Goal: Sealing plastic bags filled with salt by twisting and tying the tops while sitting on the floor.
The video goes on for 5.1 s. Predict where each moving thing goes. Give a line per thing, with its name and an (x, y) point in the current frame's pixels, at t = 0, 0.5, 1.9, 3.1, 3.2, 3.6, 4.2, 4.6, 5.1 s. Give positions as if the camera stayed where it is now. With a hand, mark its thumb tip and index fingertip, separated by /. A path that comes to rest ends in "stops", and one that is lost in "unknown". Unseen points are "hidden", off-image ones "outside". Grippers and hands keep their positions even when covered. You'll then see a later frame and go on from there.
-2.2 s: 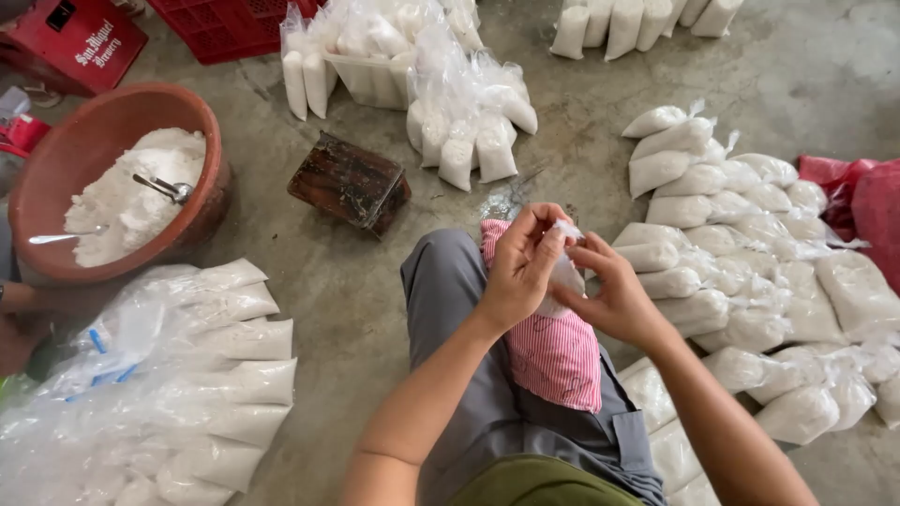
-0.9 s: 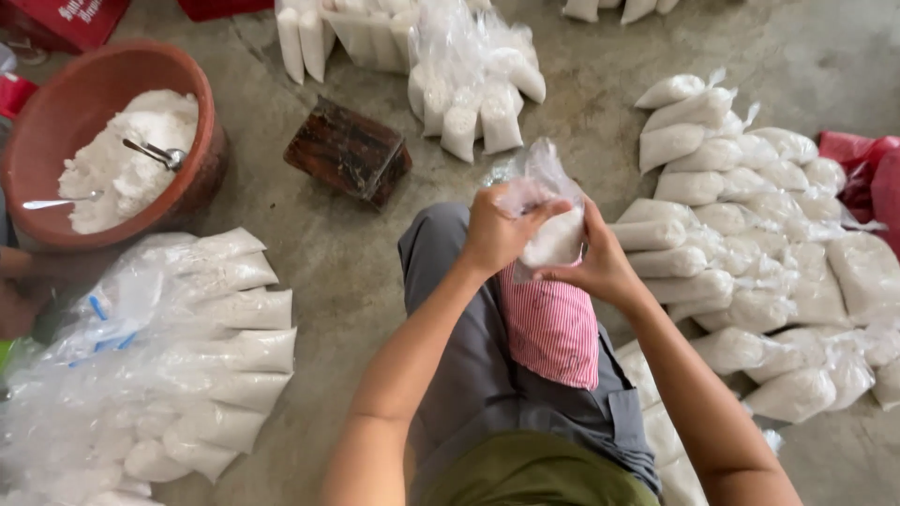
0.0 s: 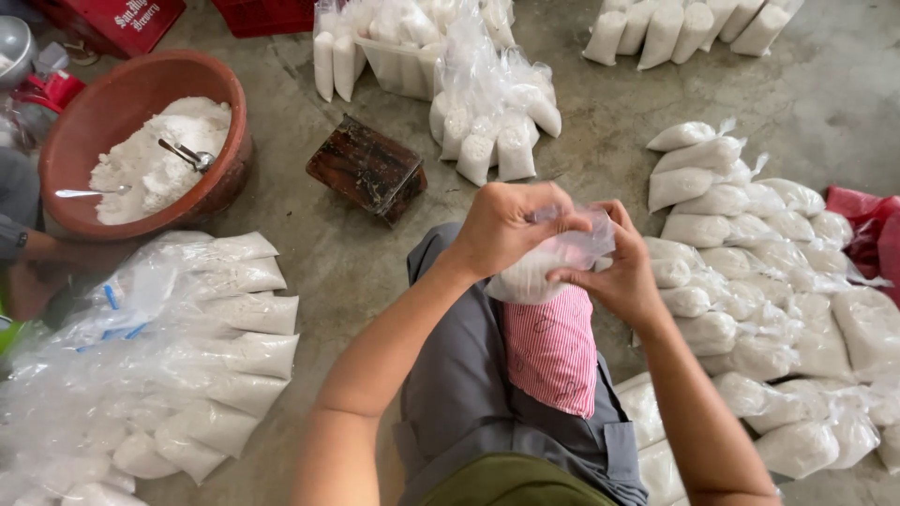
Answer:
clear plastic bag of salt: (534, 273) (541, 262) (546, 300) (569, 300) (564, 304) (574, 366) outside (536, 226) (578, 269)
left hand: (589, 225)/(575, 221) (529, 315)/(533, 233) (569, 302)/(575, 310) (576, 333)/(580, 331) (579, 325)/(576, 319) (583, 346)/(588, 344) (866, 199)/outside (588, 170)/(591, 169) (595, 245)/(596, 233)
right hand: (542, 279)/(569, 237) (526, 229)/(549, 241) (690, 179)/(704, 173) (654, 360)/(637, 325) (628, 340)/(636, 341) (651, 341)/(660, 338) (704, 198)/(703, 168) (607, 195)/(596, 216) (595, 242)/(599, 252)

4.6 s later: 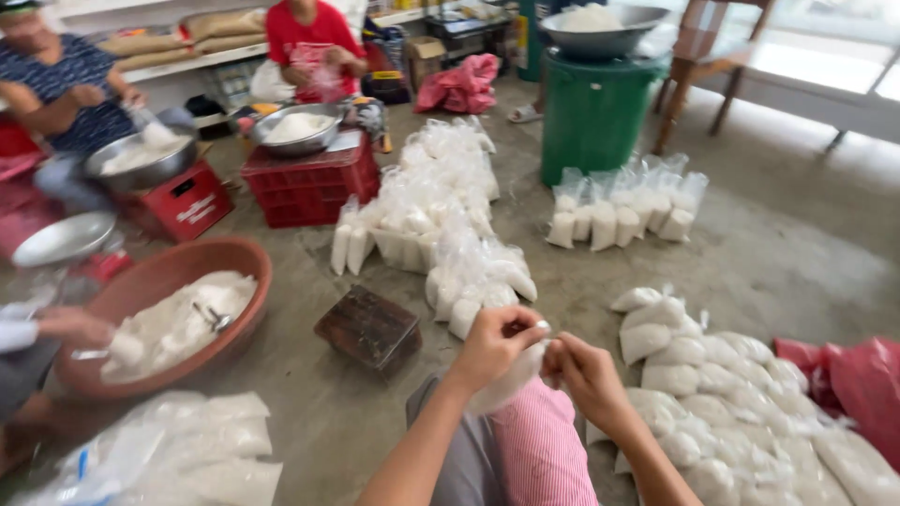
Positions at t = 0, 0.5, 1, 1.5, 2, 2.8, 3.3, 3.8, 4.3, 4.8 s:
clear plastic bag of salt: (509, 377) (548, 415) (548, 406) (543, 414) (549, 408) (549, 418) (536, 424) (541, 409) (542, 413) (537, 400)
left hand: (540, 333)/(542, 332) (559, 394)/(558, 383) (557, 389)/(546, 386) (549, 392)/(545, 391) (544, 388)/(540, 388) (543, 407)/(545, 382) (541, 412)/(545, 398) (555, 408)/(546, 384) (546, 394)/(542, 391) (532, 381)/(527, 385)
right hand: (559, 353)/(553, 368) (558, 392)/(563, 400) (559, 392)/(557, 371) (557, 401)/(555, 394) (554, 386)/(544, 370) (558, 393)/(554, 392) (543, 410)/(538, 396) (544, 383)/(548, 380) (541, 398)/(547, 343) (503, 422)/(523, 402)

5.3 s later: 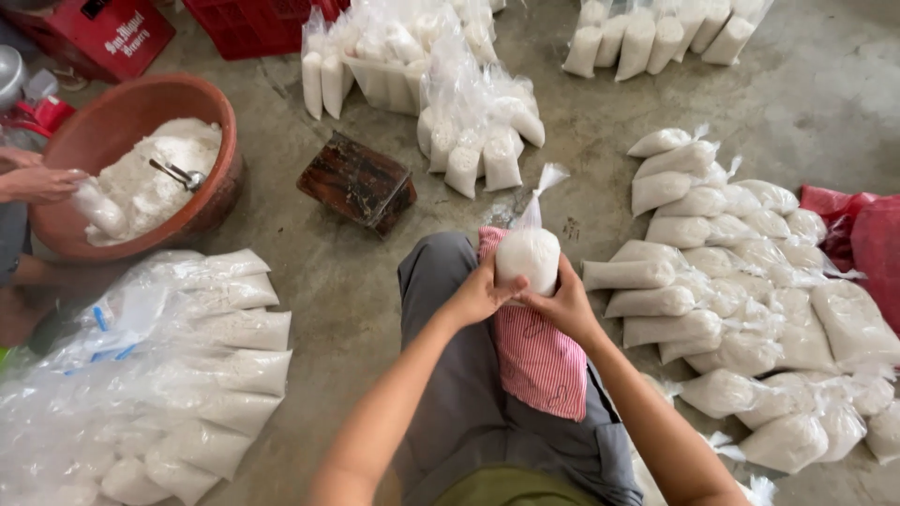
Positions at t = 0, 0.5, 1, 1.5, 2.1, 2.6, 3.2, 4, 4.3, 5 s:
clear plastic bag of salt: (527, 260) (541, 210) (517, 240) (539, 230) (554, 242) (584, 266) (715, 304) (684, 462) (695, 466) (667, 454)
left hand: (533, 280)/(518, 252) (536, 223)/(501, 196) (518, 254)/(484, 209) (542, 273)/(521, 229) (577, 280)/(544, 223) (585, 298)/(547, 220) (714, 355)/(688, 256) (592, 297)/(596, 266) (562, 279)/(566, 263) (521, 282)/(525, 263)
right hand: (510, 296)/(537, 254) (563, 232)/(544, 238) (543, 255)/(529, 269) (544, 270)/(548, 270) (564, 262)/(560, 247) (569, 275)/(587, 276) (710, 293)/(707, 312) (709, 434)/(729, 437) (662, 449)/(706, 445) (736, 400)/(740, 397)

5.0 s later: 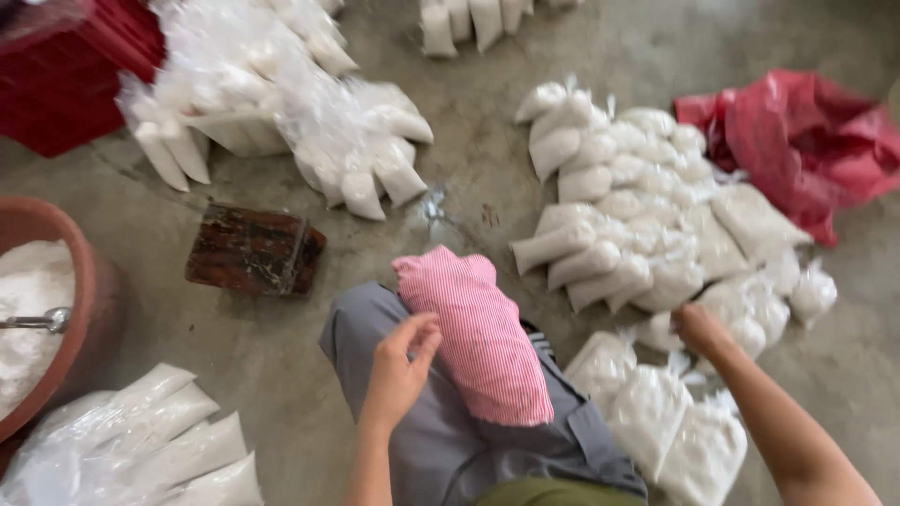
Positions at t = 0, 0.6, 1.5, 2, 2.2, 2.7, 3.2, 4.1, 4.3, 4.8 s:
clear plastic bag of salt: (662, 332) (493, 302) (445, 318) (444, 318) (449, 315) (459, 315) (455, 322) (457, 322) hidden hidden
left hand: (439, 339)/(436, 317) (517, 337)/(482, 265) (421, 285)/(428, 284) (426, 279)/(425, 291) (428, 270)/(429, 281) (440, 278)/(445, 283) (451, 295)/(447, 301) (447, 295)/(447, 302) (450, 294)/(448, 306) (451, 300)/(453, 314)
right hand: (679, 334)/(681, 329) (522, 311)/(510, 309) (438, 285)/(449, 283) (444, 297)/(447, 287) (447, 282)/(449, 266) (463, 278)/(459, 268) (469, 285)/(467, 284) (466, 299)/(464, 293) (456, 302)/(458, 283) (469, 296)/(470, 291)

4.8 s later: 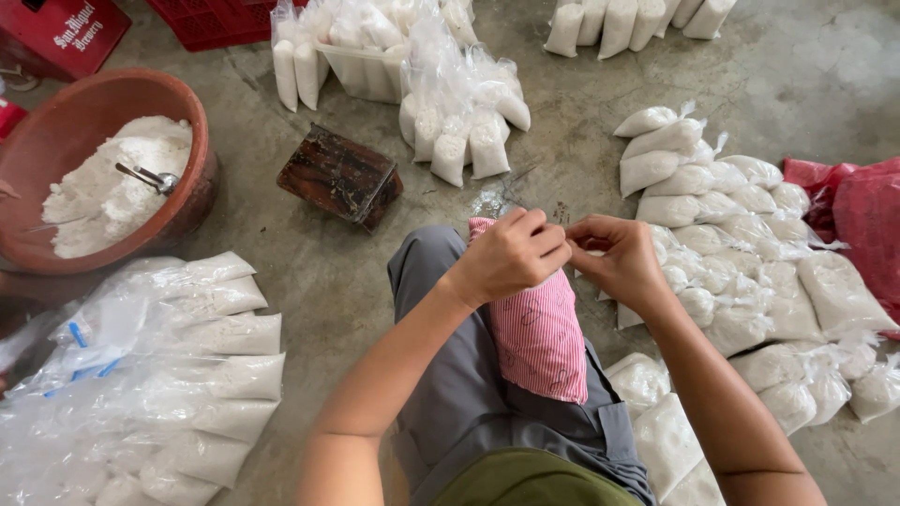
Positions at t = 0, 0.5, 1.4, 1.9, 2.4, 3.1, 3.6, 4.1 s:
clear plastic bag of salt: hidden hidden (541, 266) (542, 269) (536, 262) (555, 259) (548, 325) (563, 309)
left hand: (556, 233)/(552, 248) (553, 230)/(553, 237) (565, 267)/(538, 243) (561, 232)/(544, 188) (558, 210)/(566, 207) (554, 316)/(543, 247) (605, 327)/(600, 269) (589, 285)/(592, 294)
right hand: (562, 246)/(565, 242) (565, 238)/(573, 243) (540, 236)/(549, 233) (561, 220)/(564, 221) (531, 241)/(548, 164) (546, 169)/(569, 182) (478, 292)/(516, 283) (643, 175)/(645, 169)

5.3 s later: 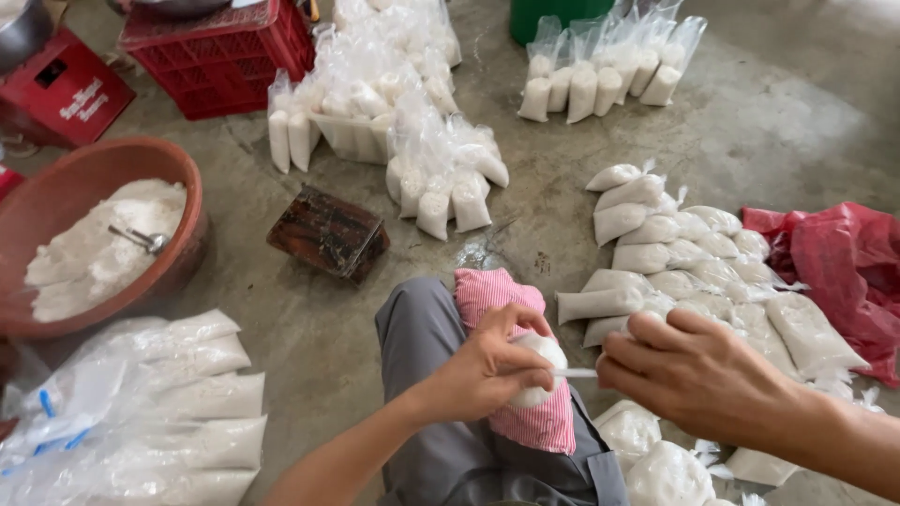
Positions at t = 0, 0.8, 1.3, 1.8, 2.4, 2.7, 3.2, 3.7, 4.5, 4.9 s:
clear plastic bag of salt: (534, 370) (664, 406) (508, 241) (509, 317) (498, 316) (494, 316) (488, 317) (484, 321) (491, 319) (490, 314)
left hand: (546, 385)/(551, 388) (628, 376)/(654, 379) (544, 253)/(536, 250) (520, 298)/(510, 293) (499, 281)/(499, 274) (504, 280)/(503, 272) (508, 290)/(510, 280) (503, 293)/(504, 286) (509, 297)/(499, 259) (497, 295)/(496, 260)
right hand: (636, 382)/(611, 363) (780, 350)/(772, 368) (553, 275)/(537, 279) (517, 288)/(519, 301) (502, 287)/(506, 284) (509, 283)/(512, 270) (516, 285)/(517, 286) (512, 294)/(513, 289) (497, 328)/(496, 264) (478, 338)/(486, 301)

